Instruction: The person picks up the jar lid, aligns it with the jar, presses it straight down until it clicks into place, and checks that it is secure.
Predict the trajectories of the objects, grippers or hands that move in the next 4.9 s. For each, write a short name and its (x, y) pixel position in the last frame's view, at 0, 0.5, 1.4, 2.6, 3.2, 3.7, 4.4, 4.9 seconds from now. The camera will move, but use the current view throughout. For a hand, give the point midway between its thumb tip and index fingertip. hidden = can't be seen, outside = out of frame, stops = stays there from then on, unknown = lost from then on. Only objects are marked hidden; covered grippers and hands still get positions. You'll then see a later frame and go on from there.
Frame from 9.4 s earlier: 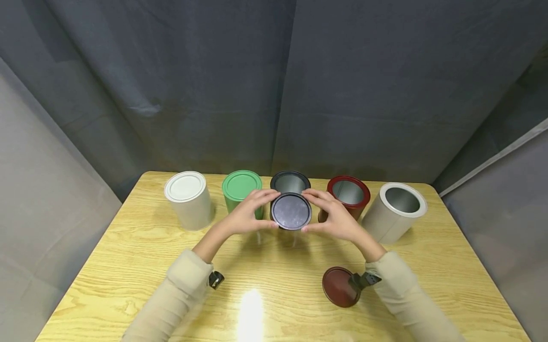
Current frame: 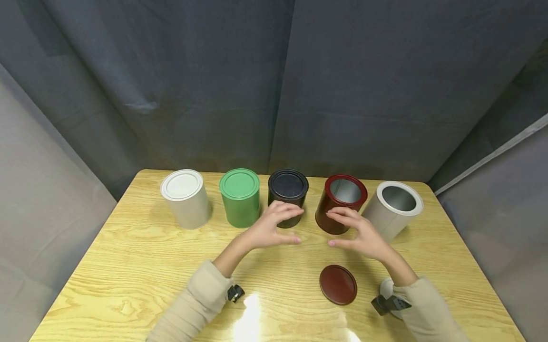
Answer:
left hand: (309, 225) (316, 237) (325, 260) (335, 273) stops
right hand: (334, 228) (342, 236) (352, 262) (351, 280) (350, 280) (349, 280) (350, 278) (350, 275)

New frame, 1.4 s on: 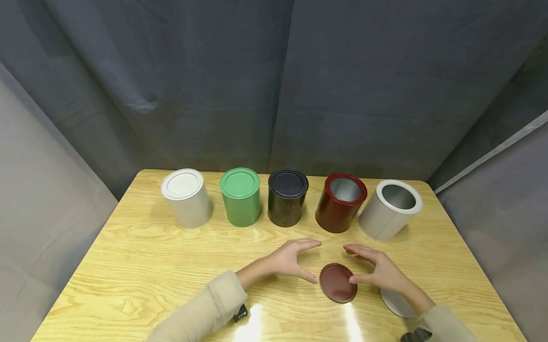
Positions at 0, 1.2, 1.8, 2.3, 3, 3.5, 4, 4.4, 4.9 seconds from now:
dark red can lid: (338, 283) (338, 283) (338, 283) (338, 282) (339, 280) (339, 277) (339, 274) (341, 271) (341, 267)
left hand: (326, 258) (335, 271) (336, 273) (337, 274) (338, 272) (337, 271) (336, 266) (337, 264) (338, 260)
right hand: (352, 260) (351, 279) (350, 278) (350, 278) (350, 276) (350, 273) (350, 271) (352, 267) (353, 263)

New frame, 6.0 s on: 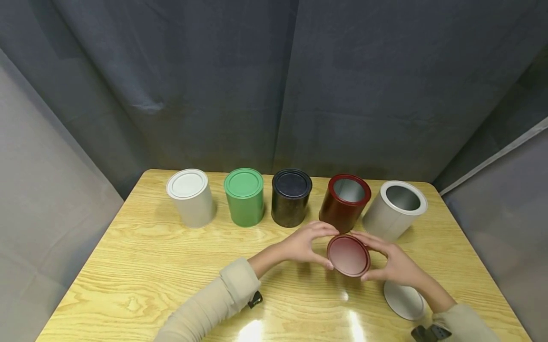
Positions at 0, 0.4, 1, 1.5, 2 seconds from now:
dark red can lid: (348, 256) (349, 248) (350, 236) (351, 226) (353, 217)
left hand: (343, 249) (343, 243) (345, 231) (345, 222) (347, 214)
right hand: (362, 253) (362, 247) (364, 235) (364, 226) (368, 217)

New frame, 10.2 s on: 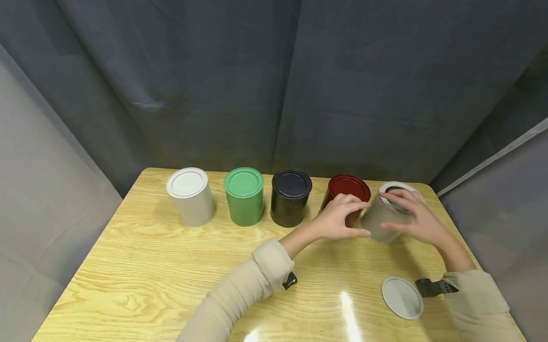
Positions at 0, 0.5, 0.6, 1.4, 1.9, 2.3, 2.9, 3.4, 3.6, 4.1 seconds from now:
left hand: (375, 218) (381, 233) (383, 237) (393, 259) (395, 271) (388, 272) (389, 280) (389, 285) stops
right hand: (386, 209) (405, 227) (410, 231) (430, 258) (431, 270) (419, 278) (417, 281) (417, 287) (417, 288) (413, 289)

